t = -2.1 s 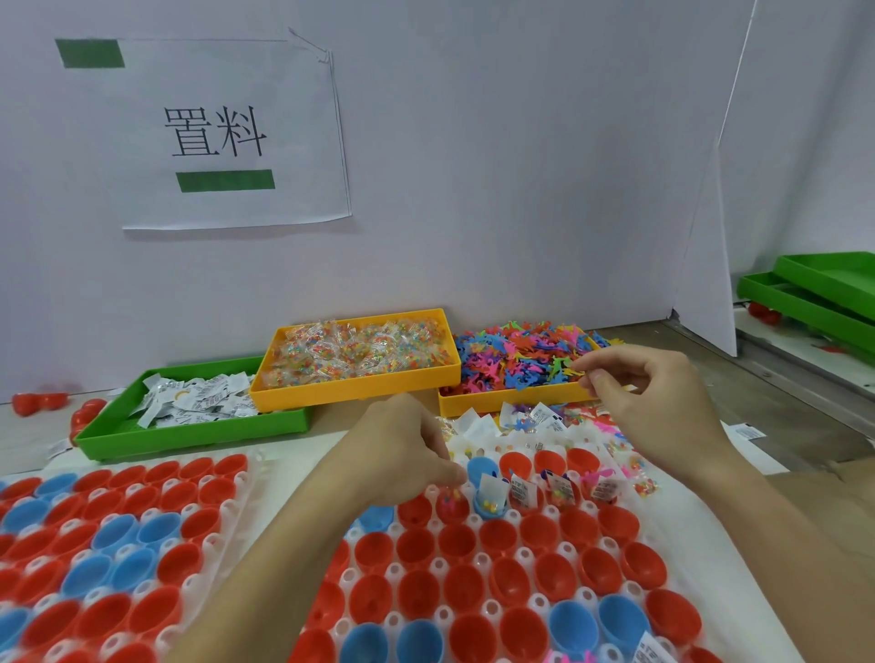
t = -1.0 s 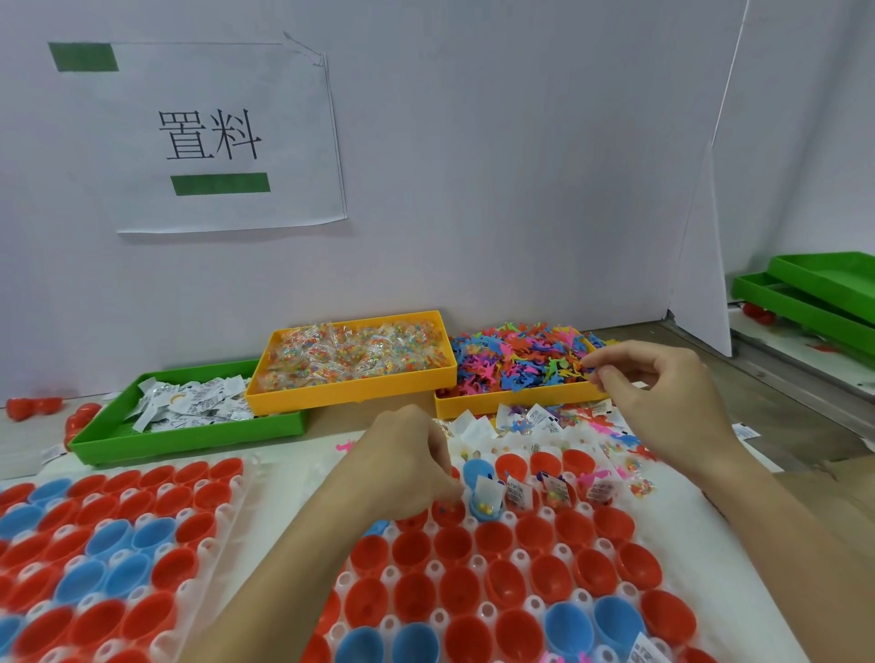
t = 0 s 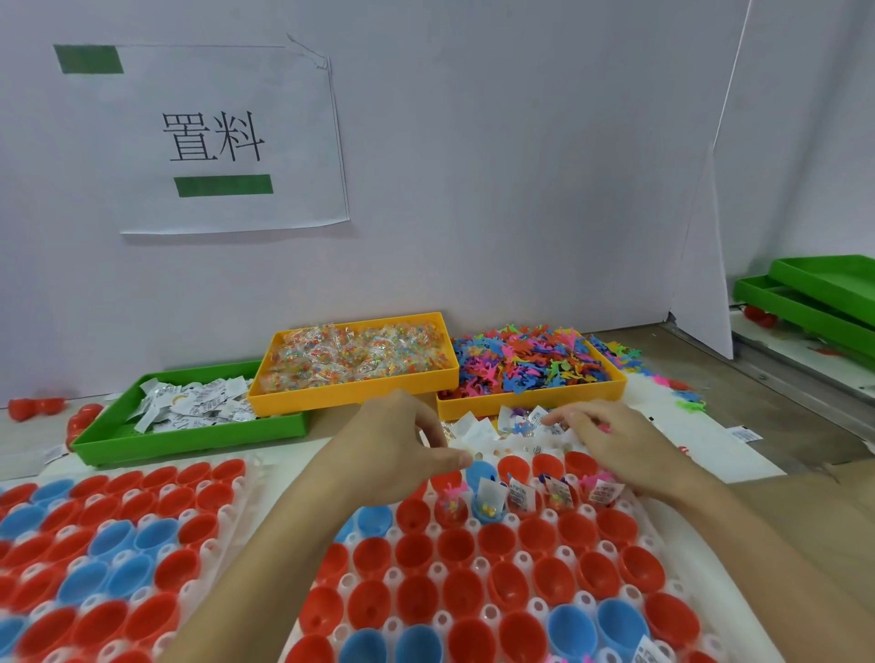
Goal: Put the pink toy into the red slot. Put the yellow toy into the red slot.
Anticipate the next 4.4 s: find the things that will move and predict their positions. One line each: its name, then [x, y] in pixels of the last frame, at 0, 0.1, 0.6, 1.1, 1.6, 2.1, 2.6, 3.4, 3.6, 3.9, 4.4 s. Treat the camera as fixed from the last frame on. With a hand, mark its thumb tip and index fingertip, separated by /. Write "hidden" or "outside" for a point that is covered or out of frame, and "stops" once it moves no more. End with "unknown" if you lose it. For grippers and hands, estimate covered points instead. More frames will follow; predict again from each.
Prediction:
white folded paper slip: [539, 416] [539, 416] [565, 398] [469, 474] [454, 498] [457, 505] [454, 504] [450, 502] stops
left hand: [480, 447]/[448, 460] [476, 442]/[448, 456] [473, 489]/[454, 480] [459, 486]/[449, 486] [457, 481]/[453, 483] [462, 479]/[456, 480] [482, 516]/[456, 490] [438, 504]/[433, 490] [438, 500]/[434, 486] [438, 495]/[435, 482] [450, 510]/[445, 483]
right hand: [563, 407]/[540, 424] [563, 402]/[541, 431] [573, 393]/[570, 385] [478, 467]/[474, 465] [456, 493]/[444, 485] [461, 492]/[447, 494] stops

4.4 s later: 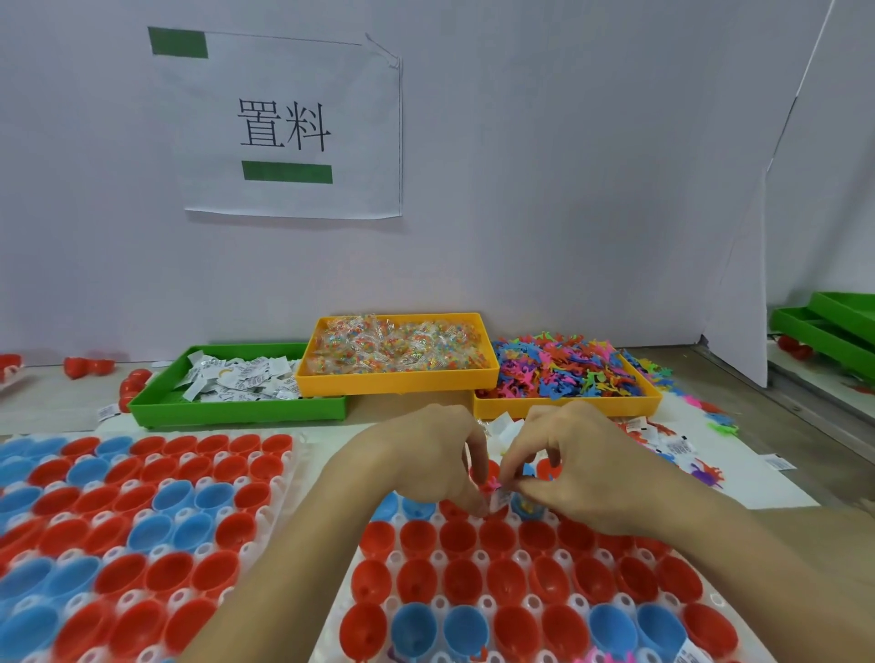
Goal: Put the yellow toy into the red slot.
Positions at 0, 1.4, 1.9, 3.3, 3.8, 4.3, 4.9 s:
red plastic toy: hidden hidden hidden [683, 459] [665, 430] [615, 420] [460, 427]
left hand: [493, 503]/[487, 477] [491, 473]/[496, 469] [475, 450]/[479, 445] [399, 426]/[417, 420] [469, 406]/[465, 396] [556, 420]/[552, 411] [449, 425]/[460, 423]
right hand: [505, 483]/[495, 489] [501, 482]/[484, 495] [556, 419]/[537, 420] [691, 449]/[670, 444] [665, 434]/[658, 423] [613, 433]/[607, 417] [638, 412]/[624, 403]

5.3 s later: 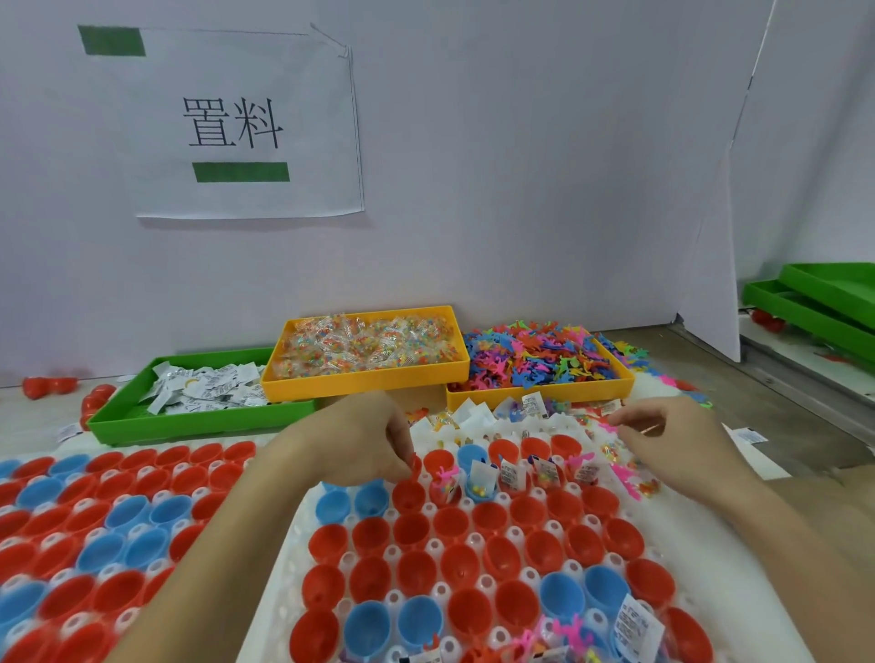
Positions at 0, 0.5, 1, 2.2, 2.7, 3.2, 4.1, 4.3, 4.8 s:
red plastic toy: [414, 466] [411, 468] [410, 479] hidden hidden hidden [408, 493] stops
clear packet with yellow and orange pieces: [611, 452] [611, 452] [616, 454] [532, 421] [522, 416] [526, 417] [409, 488] [407, 492] [410, 497]
left hand: [412, 469]/[416, 469] [409, 464]/[412, 467] [416, 485]/[415, 467] [522, 424]/[522, 418] [496, 407]/[518, 407] [523, 421]/[515, 417] [417, 474]/[417, 475] [417, 481]/[411, 469] [425, 488]/[410, 476]
right hand: [619, 427]/[604, 426] [624, 427]/[605, 426] [627, 451]/[613, 441] [538, 433]/[526, 403] [551, 396]/[525, 396] [529, 433]/[524, 415] [560, 400]/[550, 391] [592, 388]/[579, 378] [621, 440]/[609, 436]

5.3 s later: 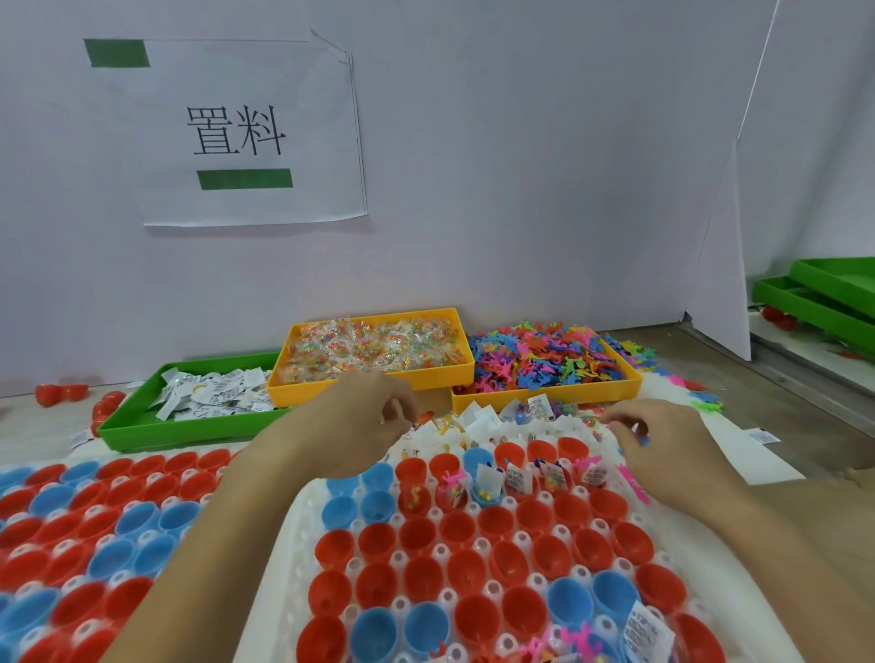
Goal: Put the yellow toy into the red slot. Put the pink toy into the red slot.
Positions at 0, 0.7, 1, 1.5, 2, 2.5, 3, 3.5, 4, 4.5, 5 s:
red plastic toy: [414, 498] [414, 498] [414, 498] [414, 498] [414, 498] [414, 498] [414, 498] [414, 498] [414, 498] [414, 498] [402, 478]
white folded paper slip: [540, 406] [540, 406] [539, 406] [505, 373] [450, 358] [417, 424] [426, 431] [437, 412] [436, 438] [413, 465] [411, 476]
left hand: [408, 413]/[419, 423] [414, 424]/[428, 418] [415, 422]/[427, 417] [446, 380]/[461, 393] [457, 376]/[458, 368] [415, 433]/[412, 434] [430, 445]/[416, 438] [434, 437]/[420, 431] [418, 485]/[409, 470] [416, 497]/[412, 468] [406, 498]/[408, 465]
right hand: [615, 417]/[597, 416] [558, 367]/[535, 401] [541, 360]/[538, 405] [505, 362]/[501, 358] [460, 362]/[447, 337] [558, 380]/[542, 368] [531, 363]/[531, 367] [438, 411]/[439, 416] [438, 436]/[435, 444] [415, 462]/[409, 458] [408, 469]/[403, 467]

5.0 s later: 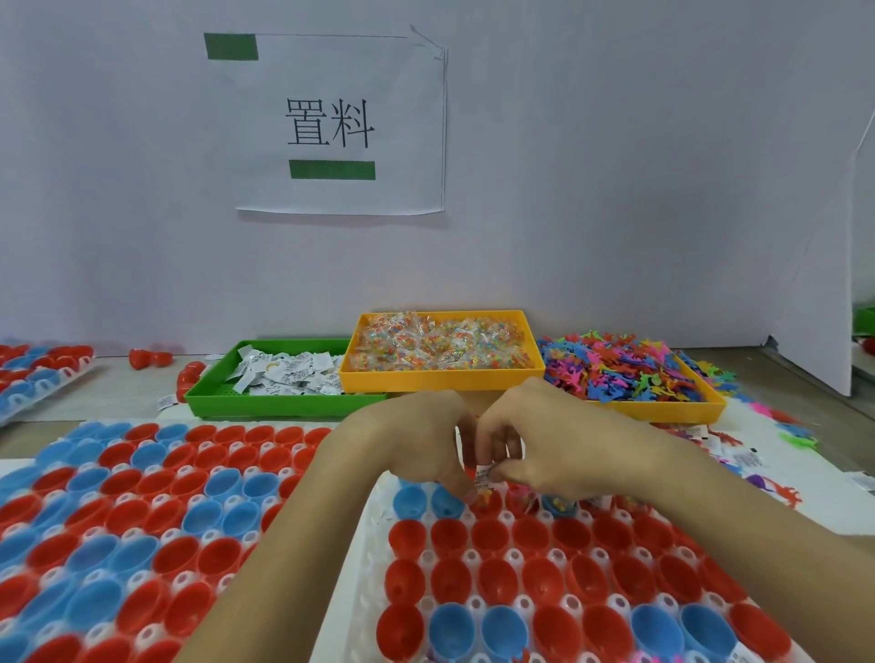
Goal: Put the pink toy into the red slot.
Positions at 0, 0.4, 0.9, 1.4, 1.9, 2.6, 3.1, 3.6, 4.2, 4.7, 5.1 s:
red plastic toy: [473, 477] [472, 474] hidden hidden hidden [485, 500] stops
purple plastic toy: [755, 481] [755, 481] [755, 481] [755, 481] [755, 481] [771, 481] [617, 439] [484, 453] [460, 493] stops
white folded paper slip: hidden hidden hidden hidden hidden hidden hidden hidden hidden [719, 447] [696, 432]
left hand: [478, 497]/[478, 465] [474, 492]/[475, 460] [473, 482]/[472, 449] [478, 486]/[475, 465] [497, 477]/[486, 472] [517, 436]/[478, 442] [602, 431]/[590, 417] [469, 445]/[470, 445] [449, 483]/[451, 485] [455, 483]/[455, 473] [451, 478]/[453, 468]
right hand: [481, 469]/[477, 466] [491, 462]/[476, 476] [491, 448]/[473, 463] [480, 463]/[469, 473] [681, 395]/[673, 401] [736, 459]/[737, 467] [598, 444]/[602, 428] [660, 398]/[651, 386] [712, 434]/[693, 428] [696, 435]/[691, 423] [710, 435]/[687, 427]

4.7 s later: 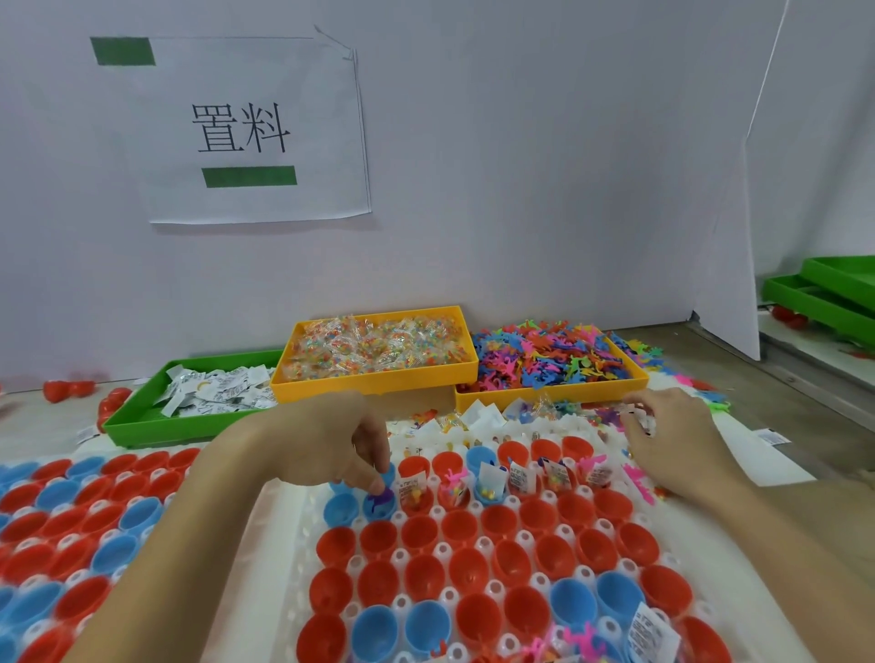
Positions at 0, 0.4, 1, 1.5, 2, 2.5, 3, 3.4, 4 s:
white folded paper slip: [643, 420] [622, 407] [574, 385] [513, 421] [376, 486] [377, 498] stops
clear packet with colorful pieces: hidden hidden hidden hidden hidden hidden hidden [642, 439] [515, 417]
left hand: [387, 485]/[386, 474] [383, 479]/[385, 469] [394, 456]/[390, 456] [518, 426]/[512, 426] [383, 472]/[378, 475] [389, 485]/[383, 479] [390, 500]/[378, 468] [399, 467]/[383, 445] [526, 421]/[511, 407]
right hand: [622, 411]/[619, 399] [635, 410]/[616, 404] [575, 392]/[576, 369] [510, 441]/[507, 394] [580, 385]/[574, 368] [615, 386]/[610, 369] [631, 432]/[624, 430] [620, 444]/[625, 443] [522, 443]/[511, 401]

